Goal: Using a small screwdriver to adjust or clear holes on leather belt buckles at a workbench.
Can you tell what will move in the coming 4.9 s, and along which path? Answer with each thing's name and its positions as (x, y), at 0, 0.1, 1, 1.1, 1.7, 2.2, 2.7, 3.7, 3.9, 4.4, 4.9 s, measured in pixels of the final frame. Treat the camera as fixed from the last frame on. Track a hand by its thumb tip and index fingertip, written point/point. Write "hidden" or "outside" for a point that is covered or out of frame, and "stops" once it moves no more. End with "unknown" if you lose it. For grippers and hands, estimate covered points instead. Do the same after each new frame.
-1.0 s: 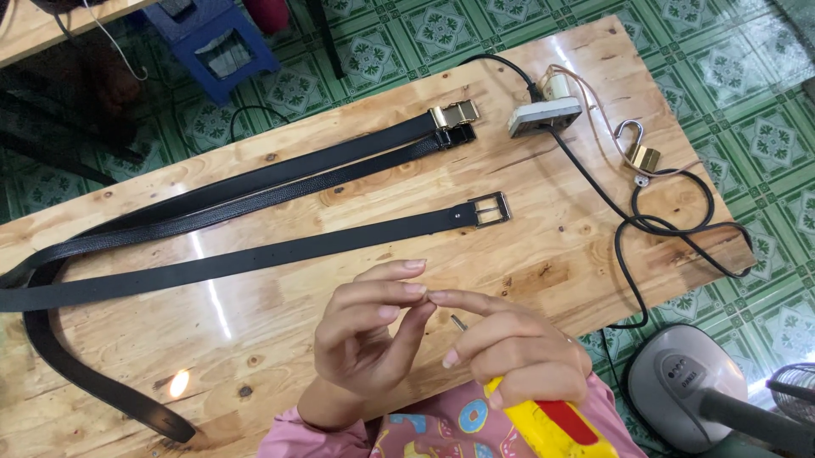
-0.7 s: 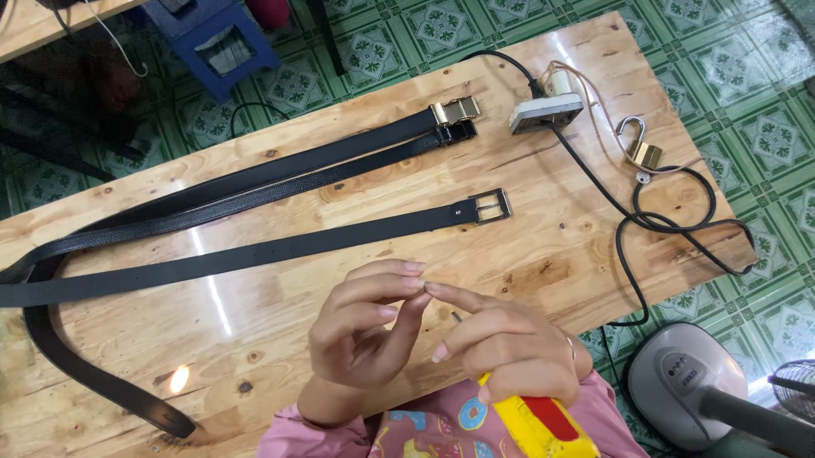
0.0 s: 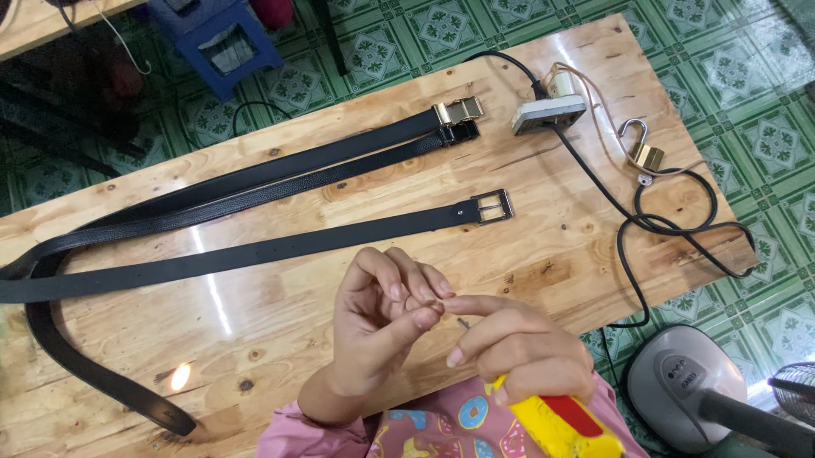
yellow and red screwdriver: (545, 412) (537, 411) (509, 413) (510, 413) (510, 416) (514, 422) (505, 420) (564, 411) (557, 417) (551, 414) (547, 413)
tiny metal screw: (437, 303) (440, 304) (437, 326) (438, 326) (441, 325) (441, 336) (440, 321) (472, 342) (468, 346) (465, 342) (465, 340)
left hand: (433, 311)/(394, 297) (434, 312)/(397, 300) (437, 329)/(403, 310) (437, 329)/(403, 310) (442, 331)/(408, 312) (442, 338)/(418, 310) (443, 329)/(415, 304) (464, 342)/(463, 334) (464, 340)/(460, 335) (458, 337)/(460, 332) (453, 336)/(461, 331)
right hand: (515, 400)/(498, 396) (508, 398)/(498, 393) (486, 409)/(489, 397) (485, 407)/(489, 397) (476, 402)/(485, 394) (488, 413)/(502, 406) (471, 386)/(485, 387) (484, 353)/(550, 380) (482, 362)/(551, 390) (478, 358)/(548, 388) (475, 354)/(536, 383)

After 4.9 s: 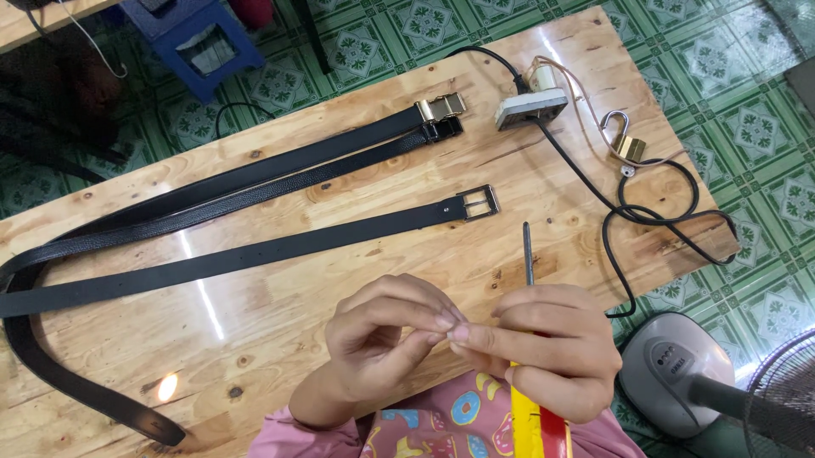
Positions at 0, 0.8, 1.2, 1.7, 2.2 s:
yellow and red screwdriver: (534, 402) (532, 403) (511, 390) (498, 389) (492, 389)
left hand: (438, 330)/(445, 324) (430, 360)/(436, 310) (426, 356)/(445, 306) (420, 352)/(445, 293) (418, 348)/(443, 284)
right hand: (461, 346)/(522, 373) (492, 367)/(520, 376) (478, 369)/(502, 384) (472, 366)/(490, 385) (466, 360)/(477, 376)

